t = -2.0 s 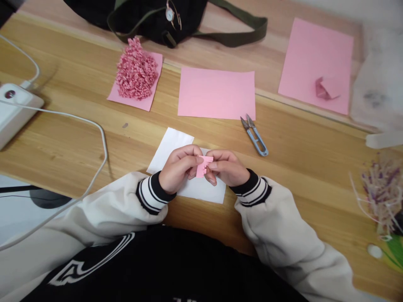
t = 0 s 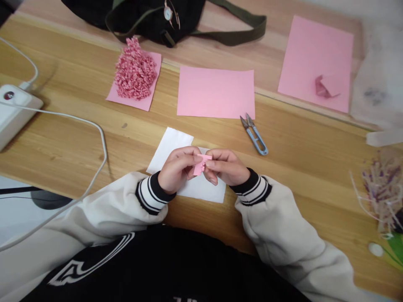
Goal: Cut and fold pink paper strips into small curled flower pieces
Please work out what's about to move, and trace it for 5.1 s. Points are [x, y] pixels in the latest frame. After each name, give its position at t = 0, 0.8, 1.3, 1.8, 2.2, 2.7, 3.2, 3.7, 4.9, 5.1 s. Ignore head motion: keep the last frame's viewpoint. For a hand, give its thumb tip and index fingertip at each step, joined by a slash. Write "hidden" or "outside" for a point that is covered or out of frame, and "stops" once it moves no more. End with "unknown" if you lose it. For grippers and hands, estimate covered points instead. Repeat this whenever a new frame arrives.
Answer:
small notched pink paper piece: [201, 164] [201, 164] [201, 164] [201, 164] [201, 164] [201, 164] [201, 165] [202, 166] [214, 166] [213, 166]
left hand: [204, 157]/[198, 166] [203, 158]/[196, 167] [203, 159]/[198, 166] [204, 159]/[197, 167] [204, 159]/[195, 167] [202, 160]/[197, 167] [206, 159]/[195, 167] [206, 160]/[198, 167] [212, 165]/[208, 169] [212, 166]/[208, 169]
right hand: [205, 161]/[207, 171] [207, 162]/[205, 171] [204, 162]/[206, 171] [208, 157]/[207, 170] [207, 163]/[206, 170] [205, 162]/[208, 170] [207, 162]/[207, 170] [206, 163]/[207, 171] [209, 160]/[217, 171] [219, 152]/[219, 169]

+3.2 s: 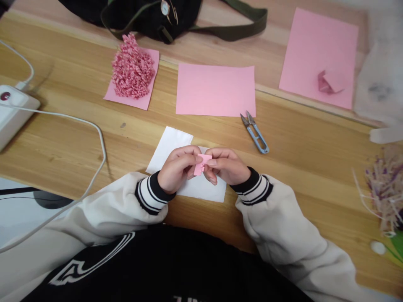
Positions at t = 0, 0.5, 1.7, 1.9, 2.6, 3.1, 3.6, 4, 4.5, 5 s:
small notched pink paper piece: [201, 164] [202, 166] [213, 165] [213, 166] [201, 165] [202, 164] [201, 163] [200, 164] stops
left hand: [205, 159]/[195, 167] [205, 159]/[198, 166] [212, 165]/[207, 169] [211, 166]/[208, 169] [206, 156]/[200, 169] [209, 157]/[202, 169] [207, 158]/[201, 166] [207, 159]/[199, 168] [207, 158]/[197, 168] [204, 158]/[197, 167]
right hand: [206, 162]/[206, 170] [205, 163]/[207, 170] [208, 160]/[217, 171] [218, 152]/[219, 168] [209, 159]/[211, 166] [209, 158]/[211, 166] [209, 160]/[210, 165] [207, 161]/[208, 166] stops

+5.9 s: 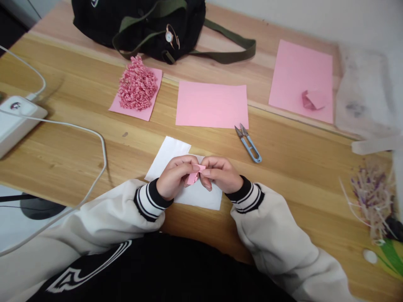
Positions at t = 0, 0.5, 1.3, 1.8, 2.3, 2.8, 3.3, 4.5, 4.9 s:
right hand: [201, 171]/[203, 176] [204, 171]/[203, 177] [201, 171]/[202, 176] [200, 170]/[202, 176] [201, 170]/[202, 176] [202, 170]/[203, 175] [202, 169]/[203, 175] [206, 163]/[204, 174] [202, 166]/[203, 174]

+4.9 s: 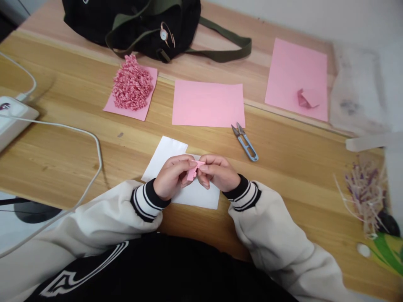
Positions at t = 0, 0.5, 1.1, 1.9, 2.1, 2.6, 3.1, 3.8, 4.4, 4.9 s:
small notched pink paper piece: [194, 169] [194, 170] [198, 173] [198, 172] [200, 172] [207, 171] [205, 171] [201, 172] [195, 172] [195, 172]
left hand: [200, 163]/[191, 175] [200, 162]/[190, 175] [200, 164]/[196, 177] [201, 165]/[194, 176] [202, 165]/[195, 175] [205, 170]/[202, 173] [204, 169]/[200, 172] [199, 169]/[195, 171] [193, 169]/[192, 171] [194, 170]/[192, 172]
right hand: [199, 166]/[200, 174] [198, 166]/[201, 174] [200, 167]/[203, 175] [201, 166]/[202, 173] [201, 167]/[204, 173] [205, 167]/[208, 171] [206, 161]/[210, 171] [202, 165]/[203, 173] stops

